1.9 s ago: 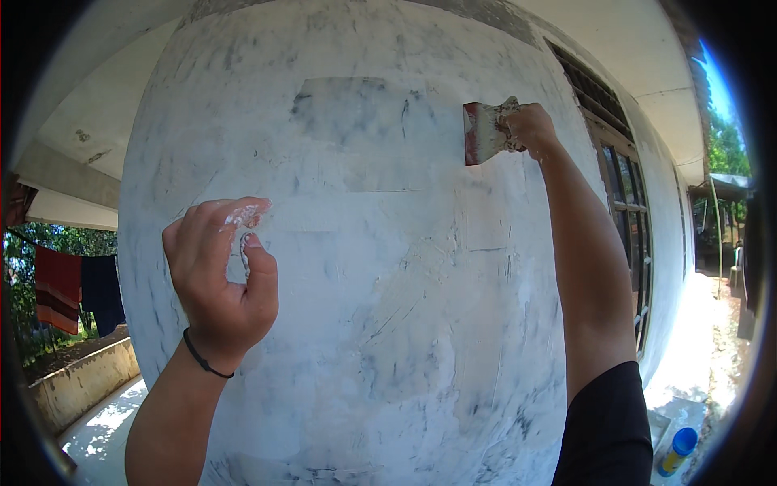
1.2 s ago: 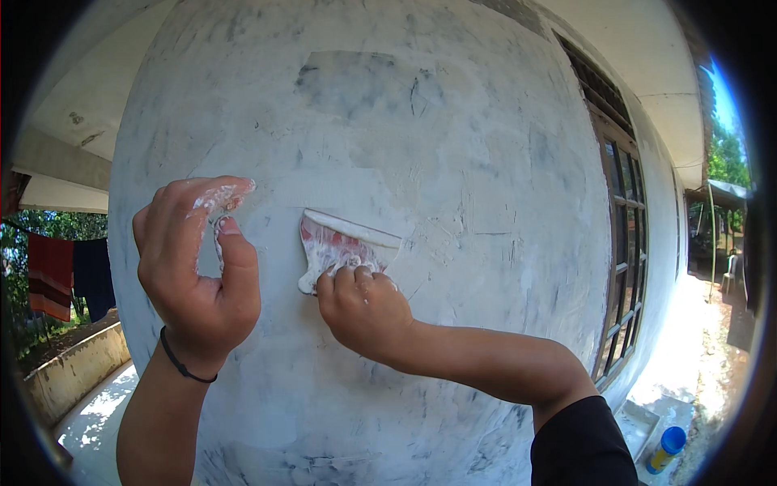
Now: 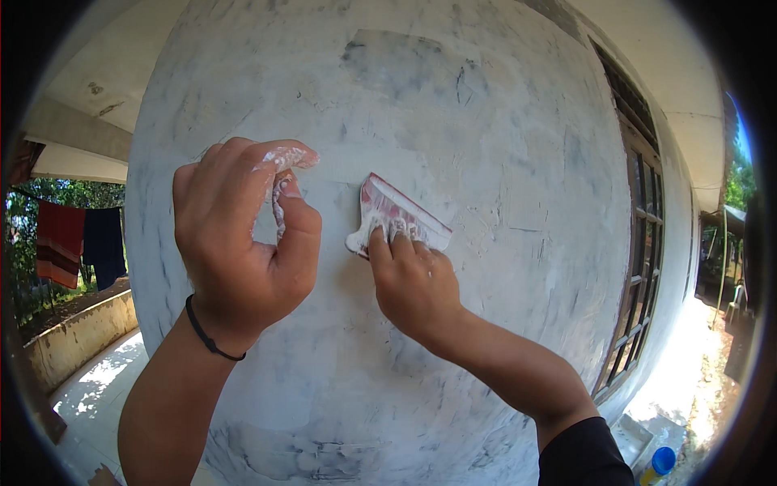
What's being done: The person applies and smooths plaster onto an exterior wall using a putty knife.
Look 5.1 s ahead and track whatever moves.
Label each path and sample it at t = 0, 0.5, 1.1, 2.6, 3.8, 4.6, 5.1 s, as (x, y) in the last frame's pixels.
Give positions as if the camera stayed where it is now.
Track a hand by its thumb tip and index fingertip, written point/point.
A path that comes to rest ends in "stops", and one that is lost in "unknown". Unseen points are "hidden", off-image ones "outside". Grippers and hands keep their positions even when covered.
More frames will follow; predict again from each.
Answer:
red putty knife: (396, 220) (315, 396) (554, 373) (611, 467) (616, 464) (621, 465) (622, 462)
left hand: (275, 194)/(300, 165) (296, 227)/(319, 202) (527, 384)/(532, 353) (602, 446)/(602, 445) unknown
right hand: (381, 261)/(381, 234) (329, 424)/(321, 400) (572, 380)/(566, 373) (619, 468)/(616, 468) (620, 462)/(619, 462) (626, 463)/(625, 462) (627, 461)/(626, 460)

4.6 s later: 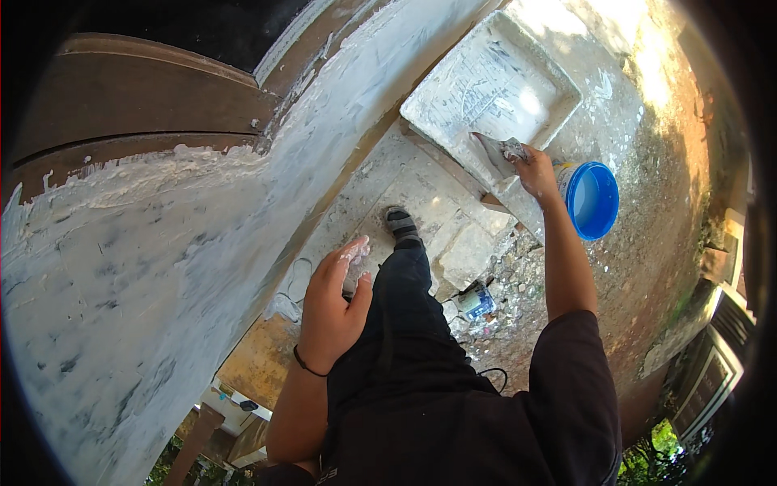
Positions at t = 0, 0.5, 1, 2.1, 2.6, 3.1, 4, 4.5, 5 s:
left hand: (366, 276)/(362, 244) (457, 265)/(479, 220) (472, 269)/(501, 222) outside unknown
right hand: (510, 158)/(510, 148) (511, 155)/(511, 144) (528, 165)/(520, 148) unknown

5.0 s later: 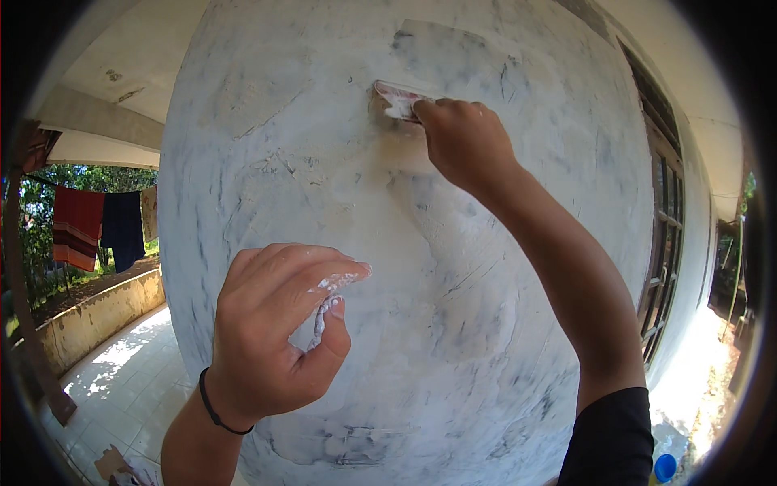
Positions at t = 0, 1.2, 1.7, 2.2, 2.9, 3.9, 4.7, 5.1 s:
red putty knife: (402, 103) (417, 122) (417, 189) (398, 89) (423, 234) (382, 356) (468, 133) (381, 285)
left hand: (318, 306)/(345, 277) (332, 304)/(357, 281) (329, 309)/(359, 288) (321, 307)/(346, 285) (330, 314)/(362, 290) (372, 319)/(406, 296) (348, 305)/(372, 283) (353, 307)/(380, 279)
right hand: (435, 127)/(431, 126) (433, 151)/(434, 153) (456, 176)/(434, 165) (436, 112)/(434, 109) (457, 228)/(443, 215) (408, 366)/(402, 353) (470, 170)/(472, 166) (403, 292)/(403, 285)

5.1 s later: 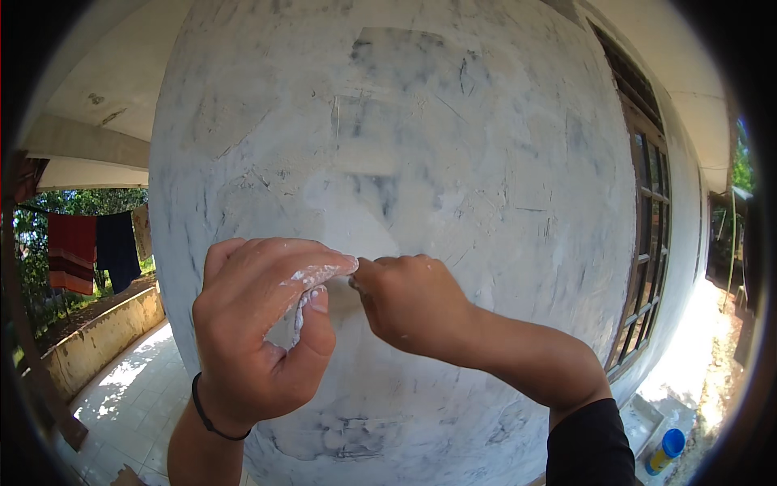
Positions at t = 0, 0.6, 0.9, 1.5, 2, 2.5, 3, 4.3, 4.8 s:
red putty knife: (350, 281) (506, 50) (419, 94) (348, 282) (360, 126) (332, 369) (353, 240) (357, 296) (337, 333)
left hand: (306, 298)/(329, 274) (299, 287)/(324, 265) (300, 291)/(321, 270) (272, 305)/(294, 265) (262, 304)/(279, 276) (268, 305)/(282, 272) (251, 308)/(266, 277) (267, 315)/(278, 289) (259, 322)/(273, 299)
right hand: (370, 286)/(371, 280) (519, 60)/(517, 56) (427, 123)/(430, 121) (377, 283)/(375, 277) (363, 161)/(364, 155) (364, 380)/(365, 370) (366, 279)/(356, 255) (355, 333)/(352, 315) (366, 339)/(356, 329)

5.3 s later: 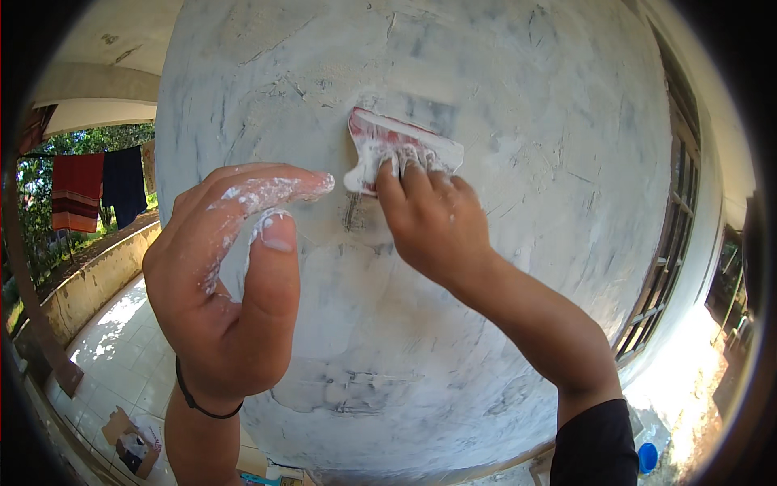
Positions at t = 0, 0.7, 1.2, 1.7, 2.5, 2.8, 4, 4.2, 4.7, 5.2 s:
red putty knife: (398, 148) (370, 324) (397, 229) (382, 434) (610, 432) (622, 444) (604, 444) (602, 448) stops
left hand: (286, 225)/(310, 192) (331, 261)/(349, 243) (222, 262)/(263, 218) (290, 325)/(314, 292) (618, 408)/(616, 405) (620, 422)/(621, 421) (614, 430)/(613, 430) stops
right hand: (401, 195)/(405, 179) (404, 337)/(391, 323) (399, 268)/(404, 254) (397, 450)/(393, 437) (614, 434)/(611, 435) (627, 443)/(626, 443) (609, 448)/(608, 446) (607, 452)/(604, 451) stops

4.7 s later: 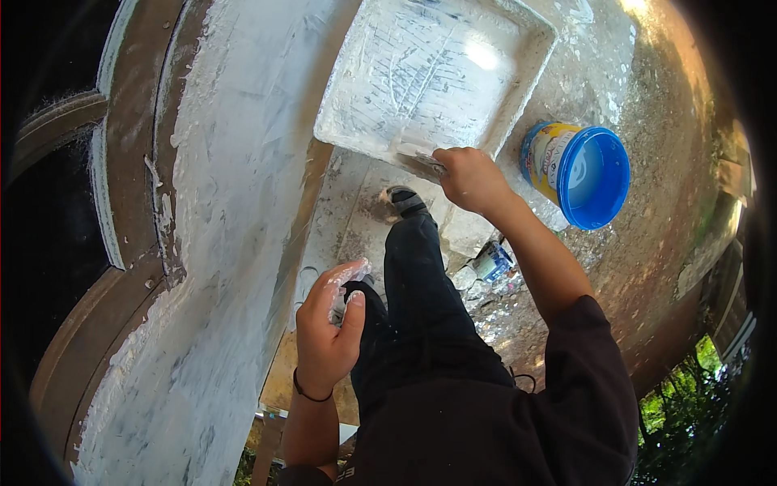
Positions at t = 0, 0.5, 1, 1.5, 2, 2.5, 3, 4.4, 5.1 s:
red putty knife: (421, 160) (426, 162) (442, 146) (470, 145) (210, 441) outside outside outside outside
left hand: (356, 295)/(359, 267) (356, 305)/(353, 271) (361, 323)/(359, 294) (362, 377)/(357, 351) outside outside outside outside outside
right hand: (448, 175)/(442, 166) (447, 165)/(441, 155) (459, 150)/(450, 132) (489, 146)/(477, 132) (214, 456)/(194, 427) outside outside outside outside

